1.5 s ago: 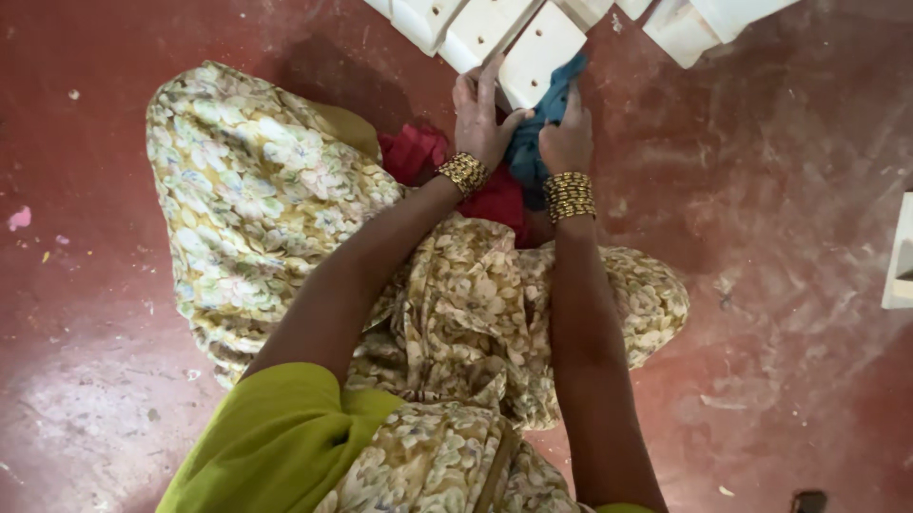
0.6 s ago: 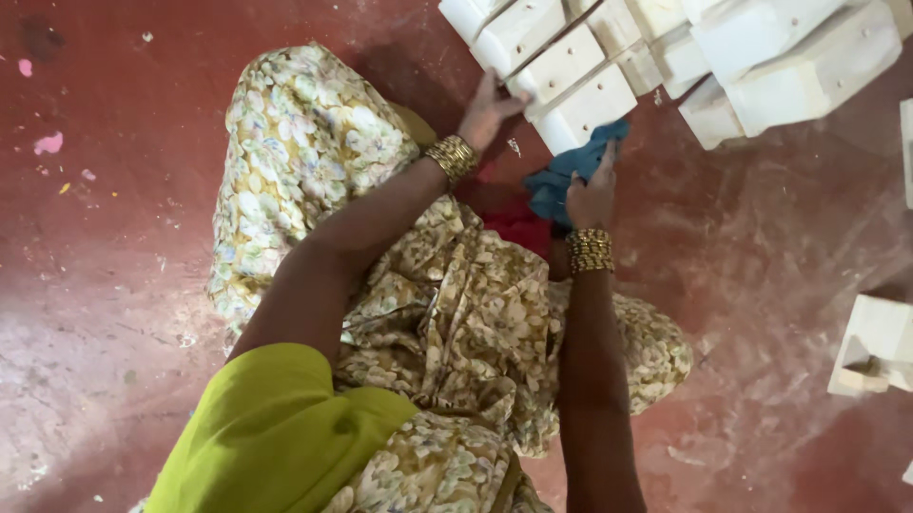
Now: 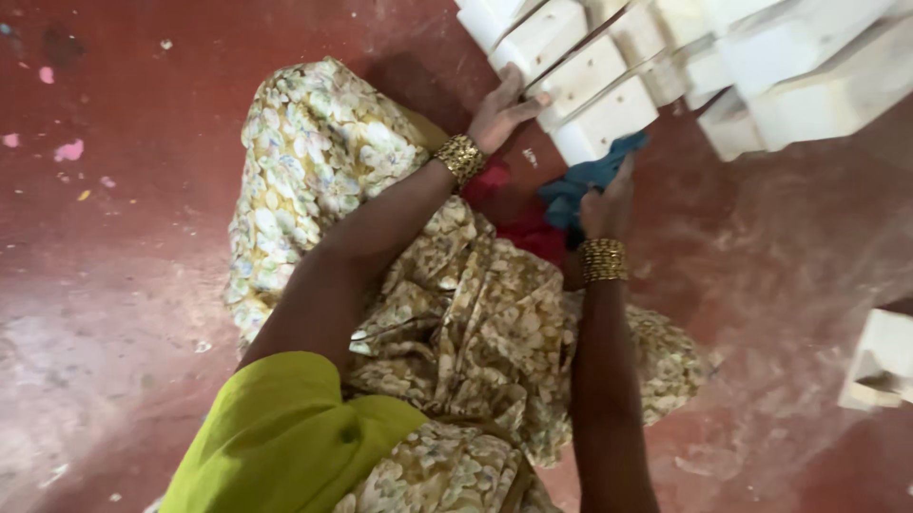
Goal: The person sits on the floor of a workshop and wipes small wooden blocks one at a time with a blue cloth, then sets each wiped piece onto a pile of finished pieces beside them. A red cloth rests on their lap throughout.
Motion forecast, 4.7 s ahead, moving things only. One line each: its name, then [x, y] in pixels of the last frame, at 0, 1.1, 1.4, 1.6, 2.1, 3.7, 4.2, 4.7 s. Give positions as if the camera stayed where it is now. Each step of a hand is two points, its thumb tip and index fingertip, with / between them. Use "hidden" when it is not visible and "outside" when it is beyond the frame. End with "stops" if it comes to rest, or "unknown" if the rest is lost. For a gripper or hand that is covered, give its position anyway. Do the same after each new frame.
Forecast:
blue cloth: [582, 182] [579, 184] [578, 178] [578, 177] [572, 179] outside [643, 33] hidden
left hand: [549, 92]/[528, 64] [514, 39]/[488, 27] [525, 69]/[506, 65] [523, 71]/[503, 67] [532, 93]/[500, 76] [519, 19]/[529, 20] [512, 21]/[526, 24] outside
right hand: [592, 186]/[632, 148] [588, 197]/[628, 155] [576, 203]/[609, 160] [572, 205]/[605, 161] [560, 205]/[598, 168] outside [675, 58]/[673, 22] unknown

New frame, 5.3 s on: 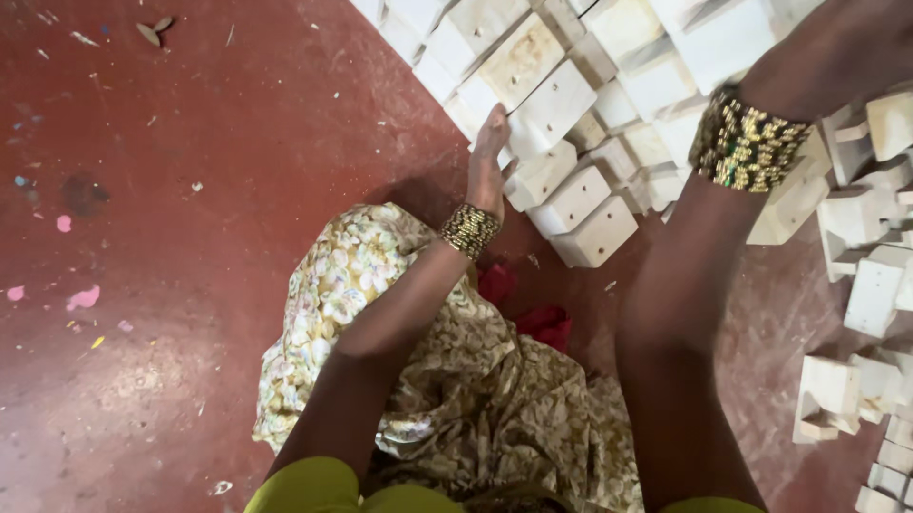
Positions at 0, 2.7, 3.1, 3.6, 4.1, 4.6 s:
blue cloth: hidden [619, 89] [681, 278] [626, 280] [705, 276] [577, 279]
grey-speckled wooden block: hidden [434, 122] [624, 256] [611, 286] [596, 284] [598, 292]
left hand: [500, 122]/[498, 106] [417, 161]/[364, 131] [594, 286]/[556, 226] [595, 305]/[567, 262] [572, 305]/[563, 257] [579, 303]/[577, 249]
right hand: [852, 8]/outside [614, 149]/[631, 128] [685, 298]/[682, 281] [642, 271]/[659, 253] [708, 292]/[695, 279] [590, 280]/[619, 253]

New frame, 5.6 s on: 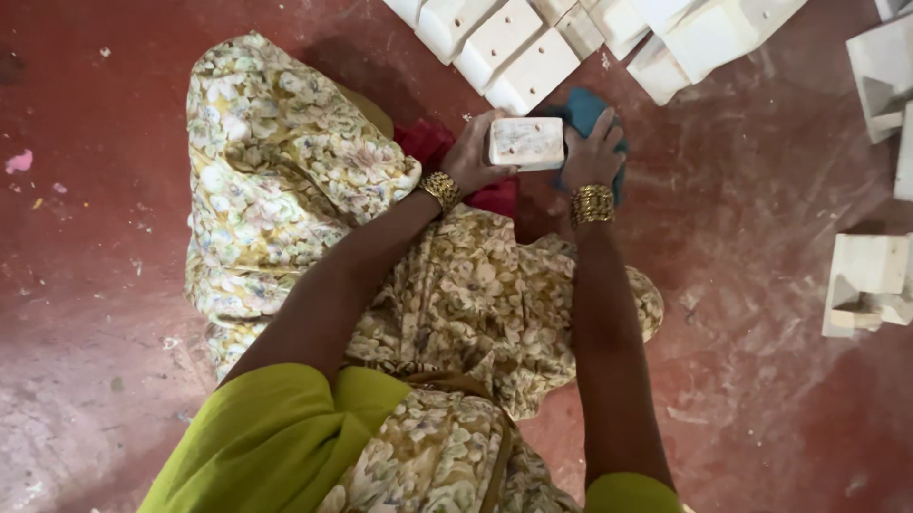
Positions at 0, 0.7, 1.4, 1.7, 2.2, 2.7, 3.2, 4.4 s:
blue cloth: [588, 125] [560, 173] [635, 157] [610, 149] [513, 149] [469, 101] [465, 100] [472, 143]
grey-speckled wooden block: [532, 144] [534, 144] [540, 143] [543, 140] [550, 137] [550, 137] [535, 142] [566, 111]
left hand: [514, 171]/[500, 111] [514, 178]/[501, 119] [513, 176]/[500, 119] [516, 169]/[502, 116] [486, 127]/[510, 122] [474, 94]/[446, 73] [472, 94]/[457, 75] [483, 148]/[468, 124]
right hand: [565, 132]/[590, 110] [576, 140]/[570, 121] [653, 158]/[646, 125] [617, 134]/[627, 97] [536, 163]/[523, 149] [540, 126]/[573, 108] [523, 120]/[535, 114] [546, 101]/[601, 64]

